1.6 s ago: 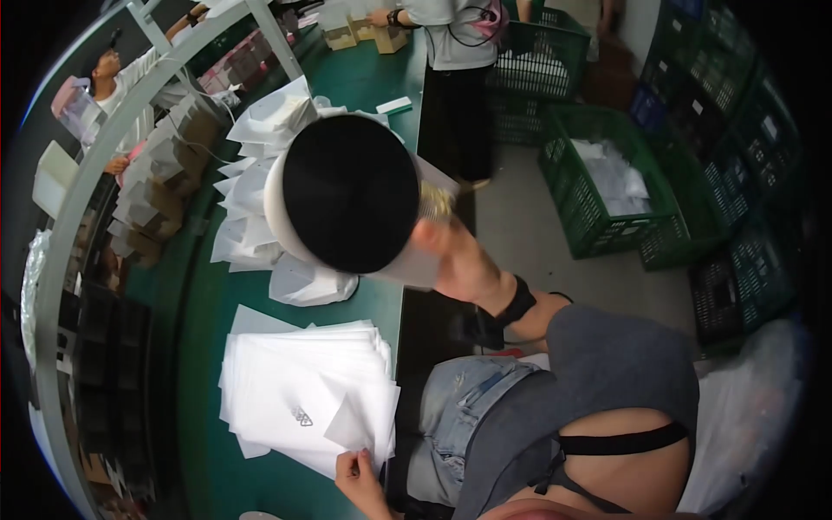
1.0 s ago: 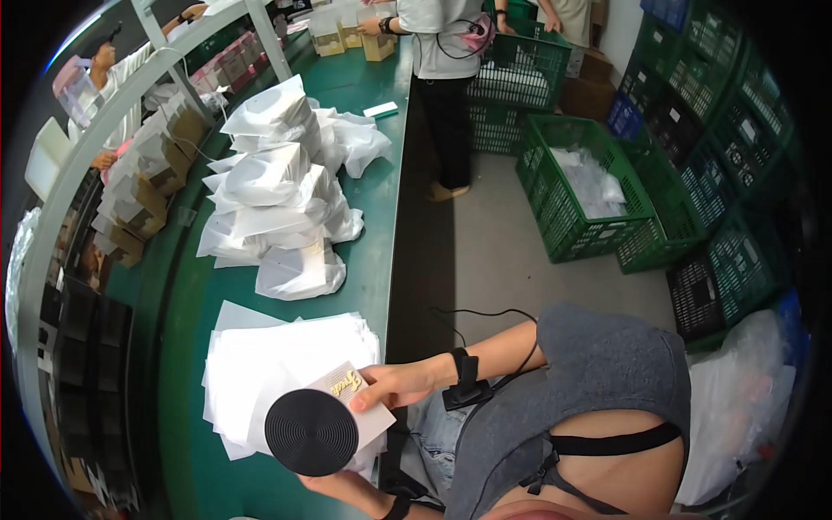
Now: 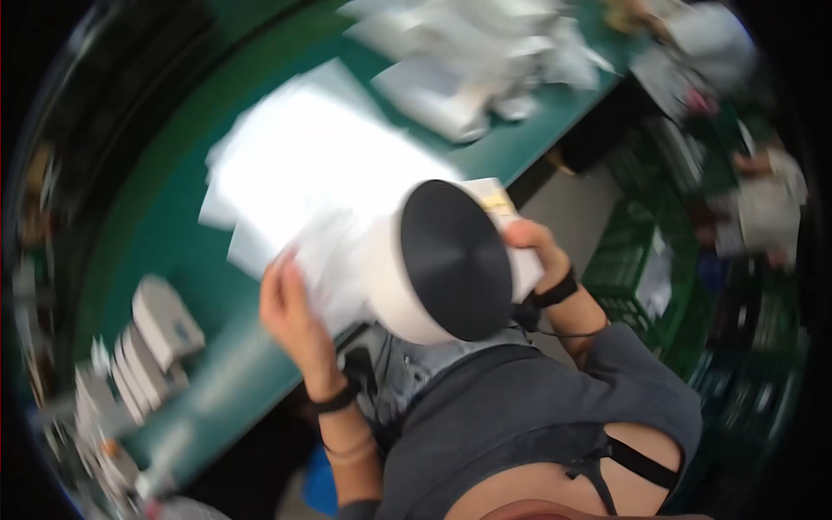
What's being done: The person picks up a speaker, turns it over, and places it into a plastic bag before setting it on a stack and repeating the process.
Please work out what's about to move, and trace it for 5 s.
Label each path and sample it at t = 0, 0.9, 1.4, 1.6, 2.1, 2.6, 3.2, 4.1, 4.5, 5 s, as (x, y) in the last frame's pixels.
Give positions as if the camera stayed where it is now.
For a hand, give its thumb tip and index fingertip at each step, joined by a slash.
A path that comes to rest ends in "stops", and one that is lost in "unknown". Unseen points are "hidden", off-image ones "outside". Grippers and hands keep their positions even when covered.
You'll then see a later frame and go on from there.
beige speaker with black disc: (449, 260) (419, 276) (424, 248) (382, 208) (290, 295) (321, 345) (346, 313) (360, 277) (417, 111) (440, 89)
translucent plastic bag: (318, 253) (274, 283) (303, 239) (337, 215) (289, 292) (326, 339) (304, 300) (356, 273) (411, 116) (434, 90)
left hand: (290, 265)/(293, 247) (367, 284)/(367, 255) (403, 271)/(396, 227) (461, 285)/(464, 251) (181, 300)/(167, 276) (192, 342)/(178, 294) (403, 300)/(387, 276) (295, 245)/(283, 219) (294, 310)/(291, 280) (368, 310)/(344, 276)
right hand: (503, 234)/(448, 216) (435, 274)/(411, 240) (429, 261)/(413, 227) (429, 236)/(416, 217) (353, 301)/(339, 288) (338, 342)/(327, 349) (346, 281)/(293, 275) (400, 254)/(373, 243) (456, 112)/(443, 109) (443, 173)/(429, 140)

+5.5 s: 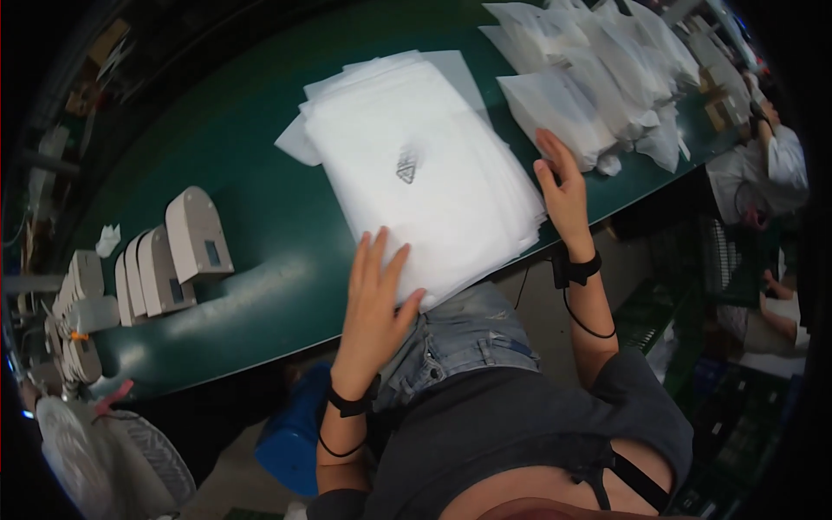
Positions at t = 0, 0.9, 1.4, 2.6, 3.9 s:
beige speaker with black disc: (199, 235) (296, 208) (409, 231) (402, 262) (574, 204)
left hand: (409, 289)/(399, 249) (267, 248)/(263, 216) (428, 252)/(327, 212) (291, 322)/(300, 235) (311, 256)/(321, 240)
right hand: (539, 166)/(541, 136) (459, 268)/(436, 221) (452, 290)/(445, 229) (462, 296)/(435, 245) (607, 221)/(585, 190)

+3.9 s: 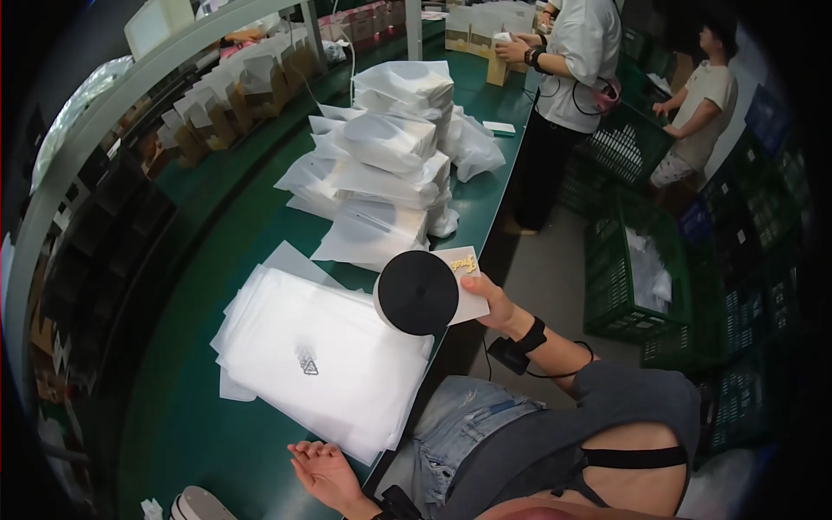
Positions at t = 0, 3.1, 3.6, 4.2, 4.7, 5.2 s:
beige speaker with black disc: (432, 290) (394, 321) (392, 320) (469, 206) (421, 290) (441, 261)
right hand: (462, 278)/(433, 270) (419, 311)/(404, 292) (417, 311)/(405, 291) (495, 243)/(486, 206) (453, 295)/(436, 266) (485, 260)/(472, 228)

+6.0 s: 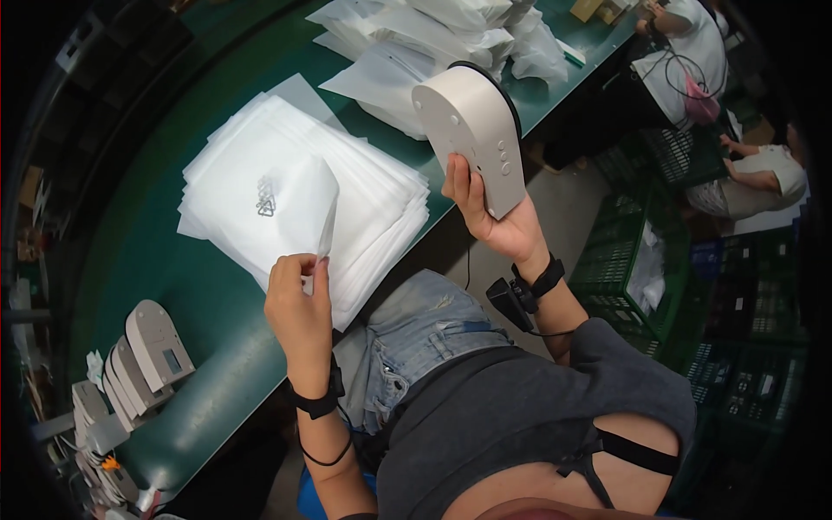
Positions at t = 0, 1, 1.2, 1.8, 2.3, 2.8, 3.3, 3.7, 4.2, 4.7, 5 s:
beige speaker with black disc: (472, 136) (389, 226) (461, 150) (469, 154) (382, 205) (438, 180) (364, 218) (325, 234) (222, 304) (304, 350) (300, 340)
translucent plastic bag: (279, 201) (263, 209) (263, 209) (289, 210) (286, 204) (313, 204) (283, 213) (307, 234) (205, 297) (289, 356) (260, 348)
left hand: (314, 266)/(311, 261) (321, 215)/(307, 190) (334, 229)/(330, 217) (336, 250)/(334, 253) (355, 242)/(351, 237) (262, 241)/(272, 221) (325, 253)/(326, 241) (398, 280)/(393, 268) (104, 345)/(103, 333) (261, 327)/(242, 287) (252, 337)/(251, 290)
right hand: (499, 153)/(451, 151) (451, 203)/(404, 210) (518, 153)/(478, 136) (518, 159)/(481, 147) (437, 197)/(397, 195) (486, 179)/(448, 164) (399, 228)/(385, 199) (360, 242)/(348, 225) (264, 329)/(258, 321) (280, 374)/(253, 357) (300, 372)/(274, 379)

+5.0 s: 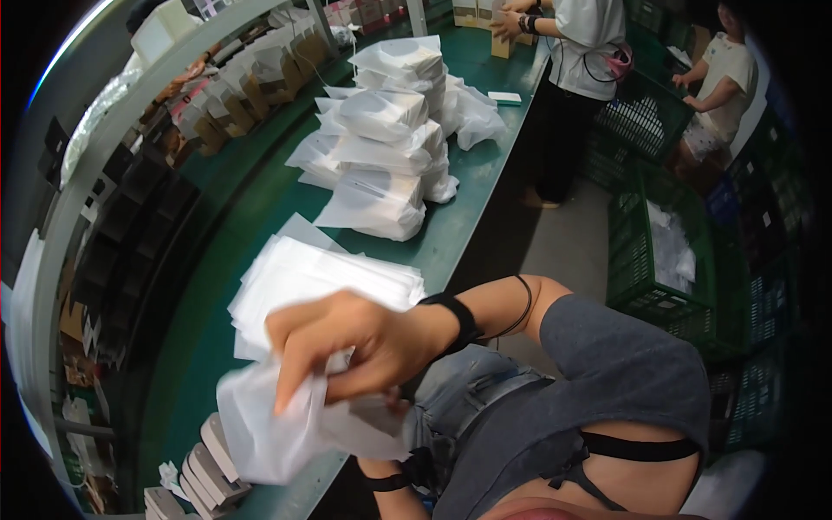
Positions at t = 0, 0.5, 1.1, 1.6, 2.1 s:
beige speaker with black disc: (348, 419) (438, 420) (384, 310) (368, 182) (369, 183)
translucent plastic bag: (309, 419) (445, 419) (377, 314) (359, 187) (362, 181)
left hand: (305, 416)/(302, 386) (422, 439)/(407, 402) (349, 406)/(323, 386) (352, 420)/(344, 406) (327, 428)/(327, 416)
right hand: (314, 402)/(296, 401) (420, 404)/(418, 402) (404, 301)/(397, 292) (402, 172)/(396, 151) (381, 245)/(366, 205)

